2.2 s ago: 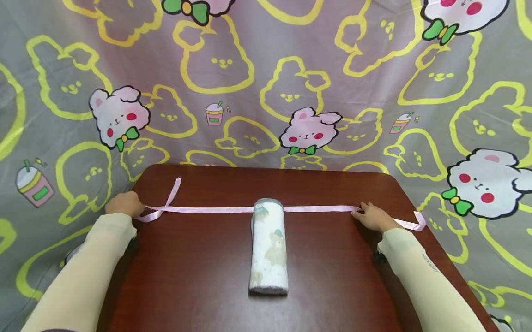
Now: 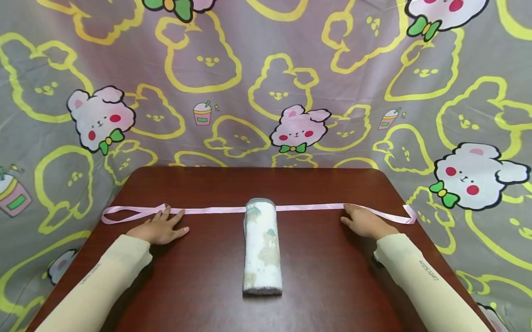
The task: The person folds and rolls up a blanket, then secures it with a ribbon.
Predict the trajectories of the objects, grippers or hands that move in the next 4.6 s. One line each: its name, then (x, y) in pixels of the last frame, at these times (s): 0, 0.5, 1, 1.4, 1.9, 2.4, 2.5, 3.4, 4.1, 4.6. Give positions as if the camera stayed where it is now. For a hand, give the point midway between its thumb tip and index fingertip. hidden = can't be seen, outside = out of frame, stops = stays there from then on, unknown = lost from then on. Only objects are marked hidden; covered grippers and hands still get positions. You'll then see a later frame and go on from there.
pink satin ribbon: (240, 210) (240, 209) (240, 209) (239, 209) (239, 211) (239, 214) (239, 214) (238, 230) (240, 240) (239, 240)
left hand: (185, 221) (184, 223) (183, 222) (182, 222) (181, 225) (180, 231) (179, 234) (174, 246) (171, 257) (169, 258)

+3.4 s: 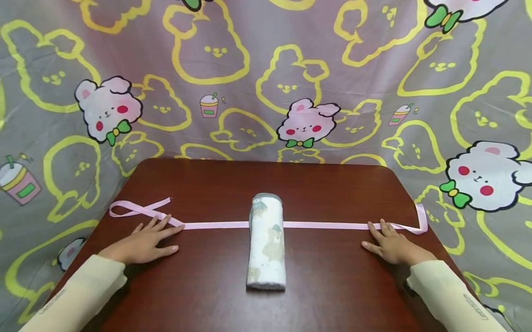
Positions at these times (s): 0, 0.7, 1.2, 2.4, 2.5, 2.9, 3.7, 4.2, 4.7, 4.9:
pink satin ribbon: (244, 224) (245, 234) stops
left hand: (180, 239) (177, 249) (175, 251) (154, 235) (152, 235) (141, 229) (171, 230) (174, 235) (165, 236) (170, 236)
right hand: (366, 236) (369, 244) (371, 245) (383, 238) (384, 238) (389, 239) (387, 243) (394, 240) (396, 238) (388, 232)

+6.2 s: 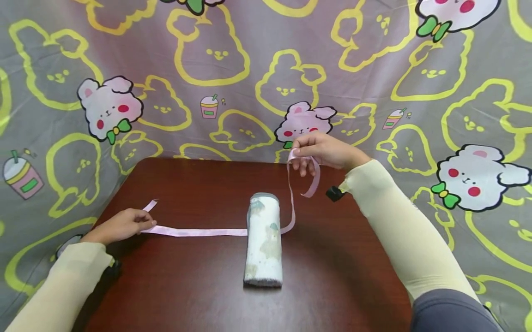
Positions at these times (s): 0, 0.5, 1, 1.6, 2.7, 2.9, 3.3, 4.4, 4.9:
pink satin ribbon: (242, 232) (241, 233) (241, 232) (260, 230) (244, 234) stops
left hand: (153, 227) (150, 226) (149, 224) (154, 223) (152, 224) (151, 224) (150, 225) (147, 218) (168, 205)
right hand: (295, 158) (237, 178) (191, 224) (157, 269) (212, 219) (229, 210) (263, 202) (298, 202) (301, 202)

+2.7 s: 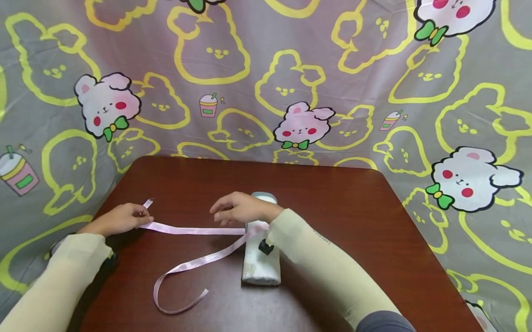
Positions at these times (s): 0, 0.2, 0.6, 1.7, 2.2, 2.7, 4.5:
pink satin ribbon: (243, 233) (244, 234) (244, 234) (244, 233) (246, 232) (246, 232) (262, 233)
left hand: (150, 223) (149, 223) (148, 224) (146, 217) (167, 204) (184, 190) (321, 224)
right hand: (212, 218) (229, 209) (262, 202) (296, 202) stops

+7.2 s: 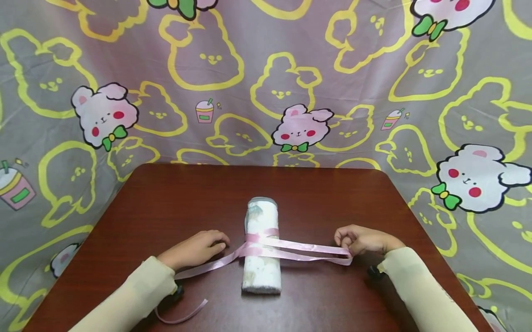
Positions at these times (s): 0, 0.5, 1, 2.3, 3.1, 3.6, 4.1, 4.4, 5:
left hand: (227, 247) (246, 242) (242, 230) (247, 239) (253, 239) (254, 238) (251, 235) (251, 234) (236, 232)
right hand: (345, 252) (373, 252) (375, 259) (300, 265) (280, 237) (280, 244) (284, 246) (284, 245) (288, 241)

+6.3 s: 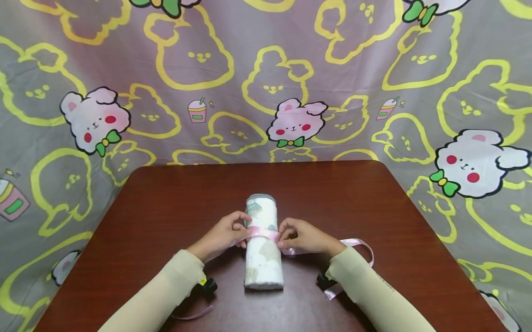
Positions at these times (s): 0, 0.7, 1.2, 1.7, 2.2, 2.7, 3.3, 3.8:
left hand: (251, 229) (255, 235) (254, 237) (252, 247) (258, 238) stops
right hand: (278, 239) (278, 248) (276, 250) (275, 252) (270, 256) (272, 255) (270, 229) (265, 233)

